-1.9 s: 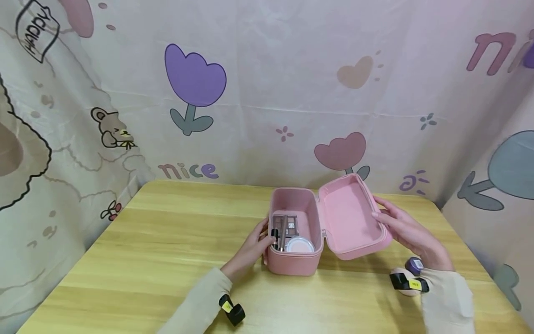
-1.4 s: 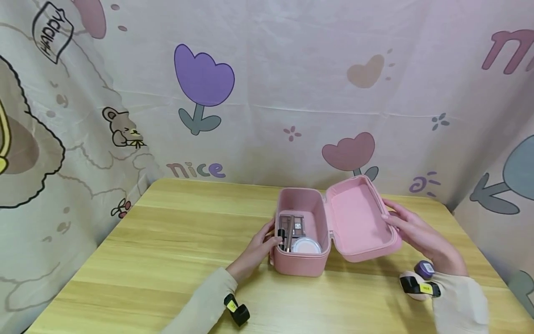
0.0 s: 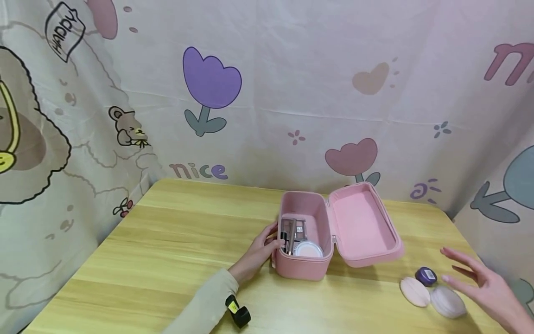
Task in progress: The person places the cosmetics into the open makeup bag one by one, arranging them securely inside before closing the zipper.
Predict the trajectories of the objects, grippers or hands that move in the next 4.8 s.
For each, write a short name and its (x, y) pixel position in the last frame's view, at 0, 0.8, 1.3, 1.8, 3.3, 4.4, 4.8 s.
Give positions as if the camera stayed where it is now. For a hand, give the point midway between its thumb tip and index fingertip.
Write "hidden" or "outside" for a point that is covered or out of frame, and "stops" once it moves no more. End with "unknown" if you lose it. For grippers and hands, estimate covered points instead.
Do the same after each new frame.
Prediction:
round translucent white case: (447, 302) (447, 302) (448, 302) (448, 302) (421, 252) (415, 223) (407, 226)
right hand: (441, 263) (441, 294) unknown

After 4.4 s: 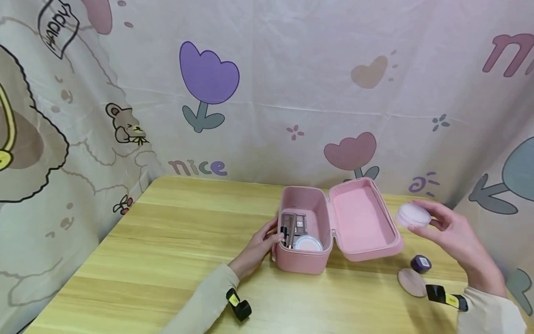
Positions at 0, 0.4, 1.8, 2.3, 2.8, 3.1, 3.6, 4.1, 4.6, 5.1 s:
round translucent white case: (414, 216) (405, 220) (357, 208) (340, 197) (329, 190) (322, 192) (311, 215) (311, 229) (309, 234) (308, 236)
right hand: (410, 216) (402, 218) (345, 210) (332, 202) (323, 191) (317, 193) (306, 219) (307, 234) (304, 238) (304, 241)

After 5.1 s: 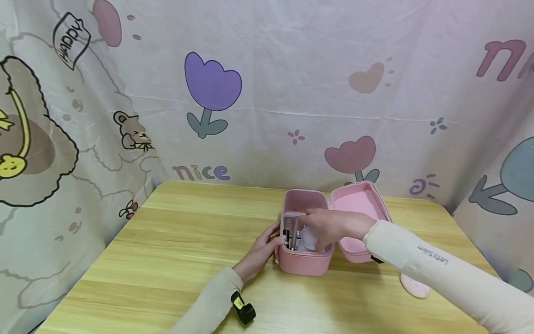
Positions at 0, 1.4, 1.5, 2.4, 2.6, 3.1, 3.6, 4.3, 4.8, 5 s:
right hand: (305, 242) (308, 229) (310, 222) (406, 210) (432, 214) (426, 218) (428, 239) (409, 276) (405, 289) (404, 287)

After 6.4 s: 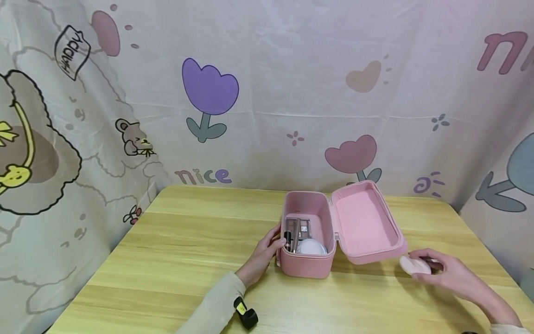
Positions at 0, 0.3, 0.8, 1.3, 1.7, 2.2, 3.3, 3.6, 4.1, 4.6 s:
pink powder puff: (415, 266) (417, 263) (427, 258) (435, 252) (432, 249) (433, 255) (402, 264) (389, 265) (362, 266) (342, 249)
right hand: (411, 269) (414, 266) (423, 262) (430, 255) (428, 252) (429, 259) (398, 273) (383, 272) (357, 271) (338, 255)

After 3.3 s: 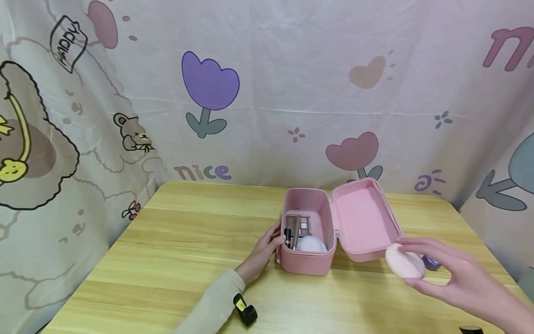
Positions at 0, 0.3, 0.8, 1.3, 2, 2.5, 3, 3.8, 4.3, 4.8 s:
pink powder puff: (405, 263) (391, 263) (364, 264) (345, 247) (333, 230) (329, 216) (330, 196) (317, 176) (314, 173) (310, 178)
right hand: (400, 271) (384, 271) (358, 269) (339, 253) (327, 233) (323, 219) (323, 198) (310, 179) (308, 175) (304, 181)

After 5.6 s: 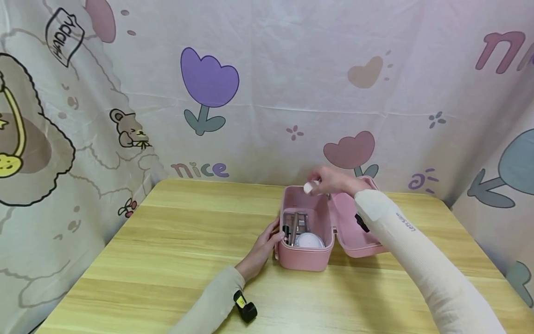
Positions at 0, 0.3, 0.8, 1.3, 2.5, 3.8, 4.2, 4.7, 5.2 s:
pink powder puff: (311, 187) (310, 189) (318, 214) stops
right hand: (305, 189) (305, 192) (305, 192) (307, 192) (351, 174) (428, 219) (434, 240) (432, 250) (423, 255)

